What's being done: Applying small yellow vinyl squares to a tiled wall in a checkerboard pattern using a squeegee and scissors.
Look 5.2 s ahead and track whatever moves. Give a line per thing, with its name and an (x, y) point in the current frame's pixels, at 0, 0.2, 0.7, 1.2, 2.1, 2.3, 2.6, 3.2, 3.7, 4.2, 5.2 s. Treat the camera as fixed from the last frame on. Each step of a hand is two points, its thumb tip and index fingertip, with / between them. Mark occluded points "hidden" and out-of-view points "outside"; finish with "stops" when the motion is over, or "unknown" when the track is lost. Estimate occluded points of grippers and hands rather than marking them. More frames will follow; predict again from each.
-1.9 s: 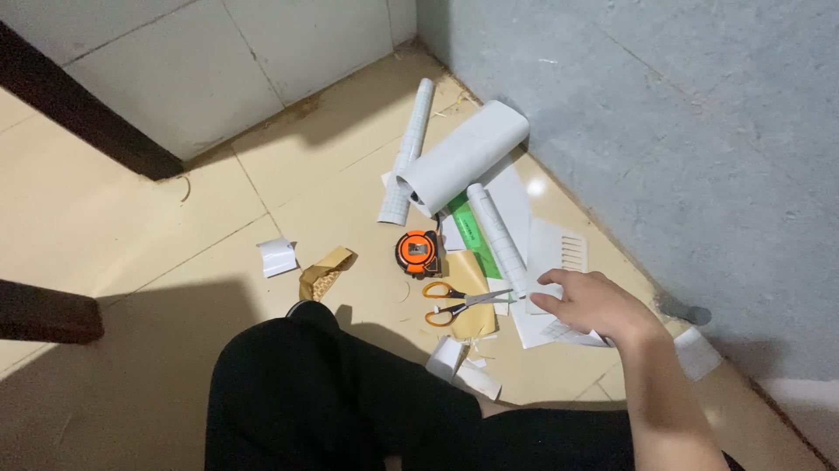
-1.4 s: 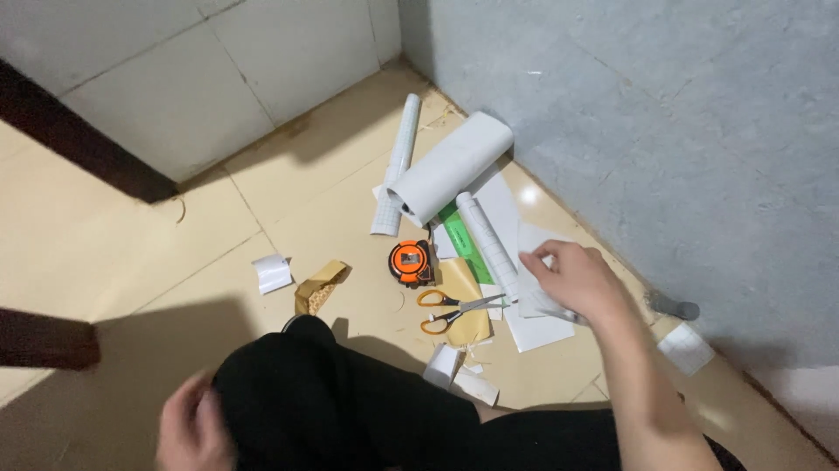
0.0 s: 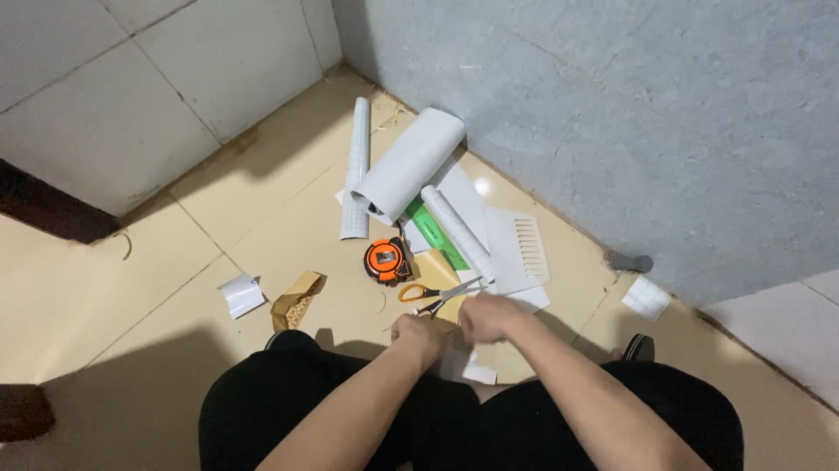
orange-handled scissors: (437, 296) (443, 295) (449, 298) (450, 289) (400, 208) (405, 210) (392, 211) (380, 230) (386, 180) (500, 116) outside
short roll of grid-backed vinyl: (458, 233) (458, 233) (458, 233) (457, 235) (444, 194) (432, 204) (412, 199) (385, 243) (436, 253) stops
yellow vinyl piece: (442, 281) (442, 281) (442, 281) (442, 281) (442, 281) (442, 281) (442, 281) (445, 251) (487, 178) (741, 122) outside
left hand: (429, 338)/(429, 337) (423, 311)/(425, 311) (430, 303)/(433, 288) (435, 306)/(432, 295) (442, 231)/(434, 224) (451, 244)/(436, 227) (417, 232)/(403, 217) (383, 261)/(373, 246) (457, 180)/(447, 208) (577, 122)/(563, 136) outside
right hand: (471, 332)/(472, 332) (479, 293)/(473, 272) (492, 271)/(519, 239) (488, 258)/(513, 230) (444, 273)/(443, 249) (438, 280)/(438, 258) (428, 291)/(439, 266) (474, 267)/(467, 249) (533, 184)/(546, 157) (701, 182)/(704, 174) outside

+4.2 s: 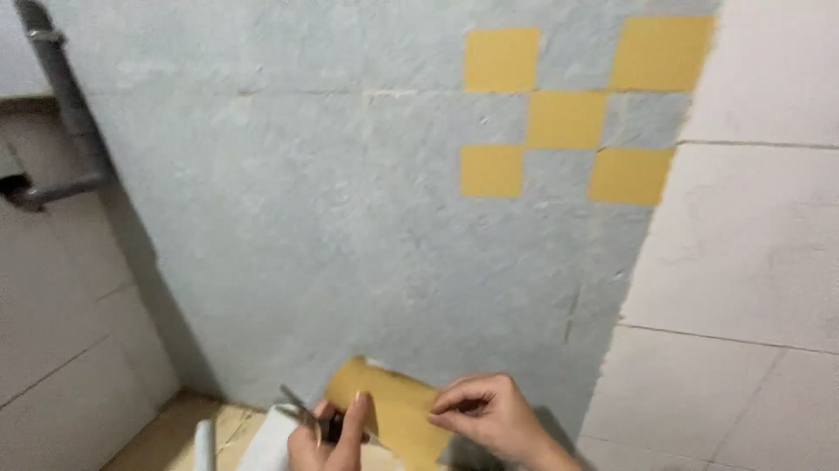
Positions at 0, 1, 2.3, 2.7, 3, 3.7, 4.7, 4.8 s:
orange-handled scissors: (315, 417) (503, 221) (497, 216) (388, 333) (317, 458) outside outside outside
yellow vinyl piece: (389, 409) (581, 258) (569, 264) (458, 384) (340, 427) (308, 426) (289, 438) (290, 437)
left hand: (361, 405)/(360, 415) (532, 215)/(524, 242) (532, 231)/(517, 247) (424, 352)/(414, 356) outside outside outside/(273, 464) outside/(270, 462)
right hand: (438, 419)/(436, 414) (576, 252)/(592, 217) (565, 265)/(576, 230) (451, 374)/(446, 353) (370, 425)/(369, 403) (369, 446)/(370, 415) (357, 437)/(359, 417) (357, 438)/(358, 417)

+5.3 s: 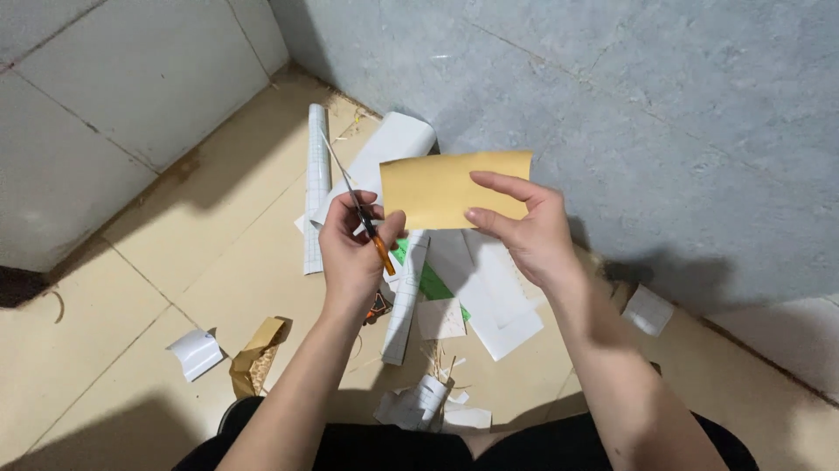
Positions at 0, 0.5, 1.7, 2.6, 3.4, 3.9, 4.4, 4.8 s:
orange-handled scissors: (363, 216) (446, 285) (458, 267) stops
yellow vinyl piece: (452, 191) (473, 165) (456, 189) (460, 190) (460, 189) (458, 191) (457, 195) (470, 176)
left hand: (401, 215)/(373, 198) (479, 281)/(456, 267) (475, 298)/(470, 264) stops
right hand: (470, 215)/(481, 175) (507, 188)/(507, 152) (516, 198)/(511, 191) (510, 206)/(512, 195) (510, 205)/(514, 195) (509, 208)/(513, 198) (507, 208)/(512, 200) (521, 196)/(527, 189)

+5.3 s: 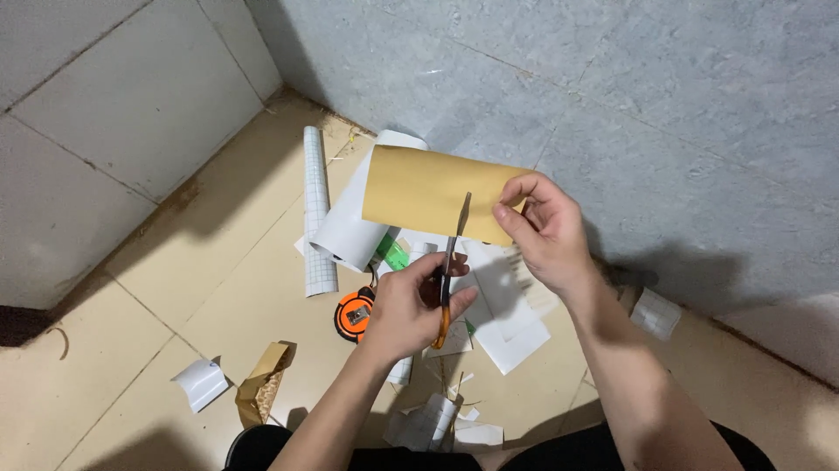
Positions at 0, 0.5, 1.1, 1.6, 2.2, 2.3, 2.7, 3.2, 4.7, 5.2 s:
yellow vinyl piece: (443, 195) (443, 195) (442, 196) (443, 195) (442, 197) (444, 198) (444, 193) (448, 199) (443, 213) (433, 218)
left hand: (469, 297)/(458, 273) (469, 298)/(459, 267) (467, 294)/(458, 261) (468, 292)/(460, 262) (466, 294)/(458, 261) (465, 296)/(456, 261) (466, 295)/(460, 259) (468, 292)/(461, 256) (471, 294)/(464, 266) (464, 292)/(445, 285)
right hand: (499, 208)/(504, 201) (496, 211)/(500, 203) (497, 212)/(501, 203) (488, 222)/(504, 199) (489, 222)/(509, 201) (490, 224)/(509, 202) (490, 221)/(510, 203) (501, 207)/(520, 194) (493, 210)/(515, 201) (484, 220)/(505, 208)

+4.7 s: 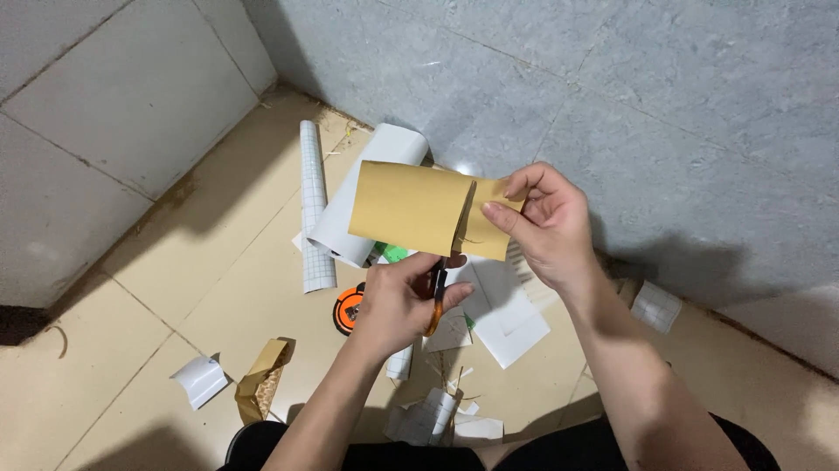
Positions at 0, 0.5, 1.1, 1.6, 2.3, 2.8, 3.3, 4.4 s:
orange-handled scissors: (443, 264) (434, 273) (408, 269) (379, 233) (360, 234) (374, 237) (398, 251) outside
yellow vinyl piece: (438, 211) (429, 216) (471, 226) (448, 253) (445, 252) (453, 236) (453, 231) outside
left hand: (467, 292)/(460, 263) (460, 290)/(442, 283) (442, 265)/(425, 233) (423, 250)/(406, 222) (401, 246)/(387, 224) (426, 256)/(400, 231) (450, 262)/(425, 244) outside
right hand: (489, 207)/(510, 197) (479, 217)/(500, 205) (475, 212)/(498, 182) (456, 247)/(463, 209) (456, 267)/(458, 245) (462, 251)/(494, 222) (454, 237)/(474, 224) unknown

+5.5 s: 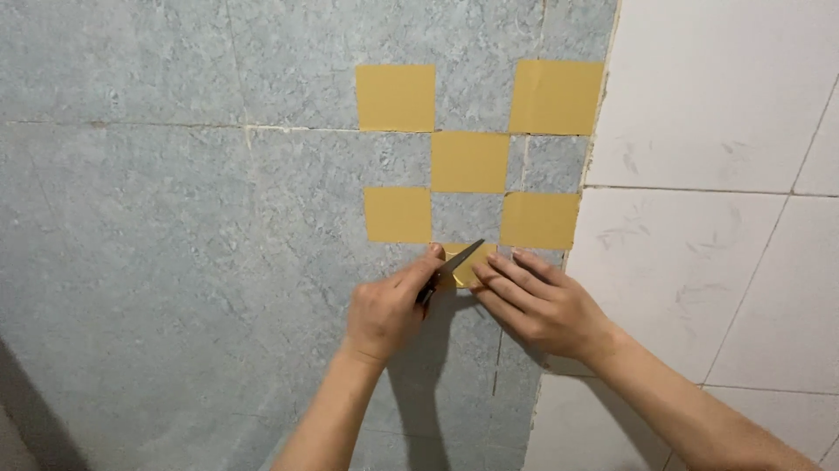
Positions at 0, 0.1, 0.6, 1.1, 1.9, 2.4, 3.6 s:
orange-handled scissors: (443, 271) (444, 274) (414, 272) (396, 255) (417, 272) (369, 326) outside
yellow vinyl piece: (467, 266) (465, 267) (463, 266) (464, 266) (463, 269) (439, 301) outside
left hand: (431, 276)/(440, 258) (432, 275)/(445, 259) (450, 281)/(419, 264) (446, 264)/(411, 253) (427, 285)/(410, 258) (415, 329)/(381, 313) outside
right hand: (485, 295)/(482, 288) (489, 303)/(481, 291) (493, 306)/(480, 289) (493, 305)/(480, 289) (486, 312)/(485, 295) (489, 344)/(485, 312) outside

